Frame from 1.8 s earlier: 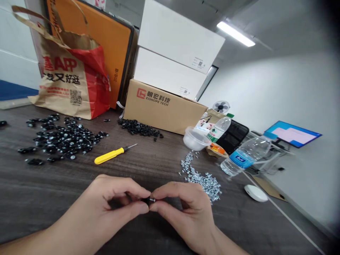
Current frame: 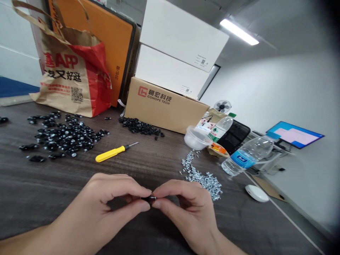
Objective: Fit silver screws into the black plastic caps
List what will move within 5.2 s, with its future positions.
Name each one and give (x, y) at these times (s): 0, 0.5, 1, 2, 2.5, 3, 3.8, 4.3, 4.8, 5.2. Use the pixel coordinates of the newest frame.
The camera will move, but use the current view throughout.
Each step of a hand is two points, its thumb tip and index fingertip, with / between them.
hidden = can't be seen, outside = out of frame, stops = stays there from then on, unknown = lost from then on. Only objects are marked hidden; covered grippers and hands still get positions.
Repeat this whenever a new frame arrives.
black plastic cap: (148, 200) (149, 200) (150, 201) (150, 203) (149, 210) (149, 196) (151, 205) (150, 209) stops
small silver screw: (154, 198) (154, 198) (153, 200) (153, 203) (152, 210) (154, 195) (156, 202) (157, 205) (157, 209) hidden
left hand: (145, 199)/(154, 203) (147, 201)/(154, 202) (146, 201)/(154, 203) (149, 201)/(152, 219) (151, 208)/(149, 230) (152, 196)/(154, 197) (151, 206)/(157, 206) (149, 208)/(157, 201) (148, 210)/(157, 206) (151, 210)/(147, 222)
right hand: (151, 200)/(150, 201) (153, 200)/(149, 202) (154, 206)/(149, 207) (148, 207)/(151, 207) (152, 213)/(151, 216) (152, 202)/(152, 197) (155, 208)/(148, 207) (158, 214)/(151, 216) (155, 219)/(154, 218) (156, 211)/(158, 224)

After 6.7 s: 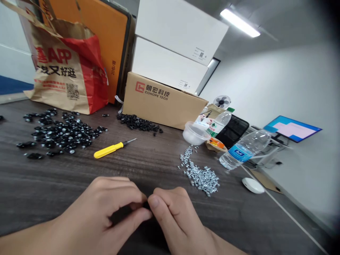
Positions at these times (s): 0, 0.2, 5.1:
left hand: (147, 207)/(138, 222) (144, 217)/(140, 233) (143, 229)/(141, 223)
right hand: (153, 195)/(162, 220) (153, 216)/(156, 220) (206, 164)/(202, 168)

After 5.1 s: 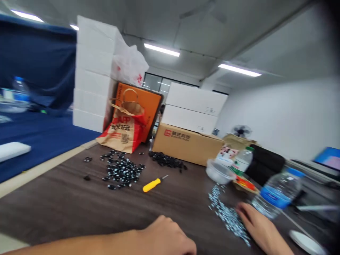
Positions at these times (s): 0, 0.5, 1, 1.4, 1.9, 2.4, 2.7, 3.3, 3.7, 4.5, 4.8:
left hand: outside (189, 253)/(183, 252) (188, 254)/outside (187, 254)/(183, 254) outside/(183, 254) (183, 222)/(180, 222) (187, 211)/(183, 210) (183, 211)/(183, 209) (184, 208)/(184, 205) (187, 217)/(183, 212) (187, 218)/(184, 213)
right hand: (238, 210)/(235, 215) (232, 208)/(235, 209) (224, 197)/(226, 198) (187, 201)/(191, 205) (181, 174)/(183, 173) (184, 183)/(185, 183) (184, 212)/(185, 212) (196, 212)/(194, 210) (196, 212)/(188, 205) (192, 212)/(194, 214) (193, 215)/(195, 218)

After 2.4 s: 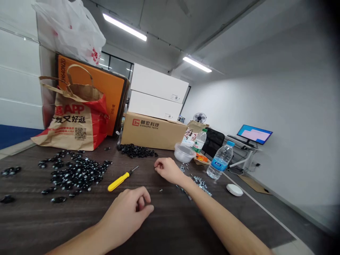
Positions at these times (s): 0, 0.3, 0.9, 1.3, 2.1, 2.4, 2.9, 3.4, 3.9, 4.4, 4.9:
black plastic cap: hidden hidden (149, 195) (147, 193) (150, 198) (150, 198) (150, 199) (150, 199) (149, 200) (151, 203) (152, 200)
small silver screw: (161, 190) (161, 190) (161, 190) (160, 193) hidden hidden hidden (159, 192) (157, 196) (157, 195) (158, 198)
left hand: (151, 207)/(148, 207) (154, 195)/(152, 194) (151, 196)/(151, 193) (151, 193)/(153, 190) (154, 200)/(151, 196) (154, 201)/(152, 197) (155, 203)/(152, 199) (155, 203)/(152, 199) (154, 203)/(152, 198) (155, 207)/(152, 202) (155, 202)/(153, 197)
right hand: (153, 168)/(155, 168) (151, 197)/(152, 196) (164, 192)/(163, 190) (164, 192)/(157, 188) (161, 193)/(162, 194) (161, 196)/(162, 198) (162, 194)/(160, 196) (162, 192)/(156, 195) (158, 197)/(155, 198) (158, 195)/(157, 198) (157, 199)/(158, 199)

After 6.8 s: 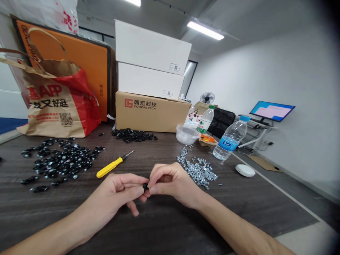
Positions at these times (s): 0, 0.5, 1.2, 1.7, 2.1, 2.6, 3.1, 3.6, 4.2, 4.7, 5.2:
left hand: (147, 186)/(152, 181) (146, 185)/(152, 182) (144, 184)/(146, 182) (144, 186)/(146, 179) (143, 188)/(145, 182) (141, 189)/(155, 184) (143, 190)/(149, 185) (142, 187)/(146, 186) stops
right hand: (148, 195)/(149, 189) (145, 186)/(146, 184) (144, 184)/(143, 183) (145, 182)/(144, 182) (146, 181)/(144, 185) (143, 188)/(146, 189) (141, 191)/(148, 186) (143, 188)/(146, 184) (143, 187)/(146, 185) stops

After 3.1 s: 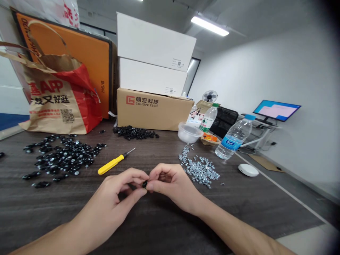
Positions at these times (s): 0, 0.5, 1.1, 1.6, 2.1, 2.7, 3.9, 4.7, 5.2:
right hand: (143, 189)/(150, 184) (145, 186)/(148, 182) (145, 185)/(148, 183) (148, 183)/(148, 180) (147, 184)/(148, 182) (147, 185)/(147, 182) (147, 186)/(146, 183) (146, 182)/(144, 186) (147, 182)/(144, 187)

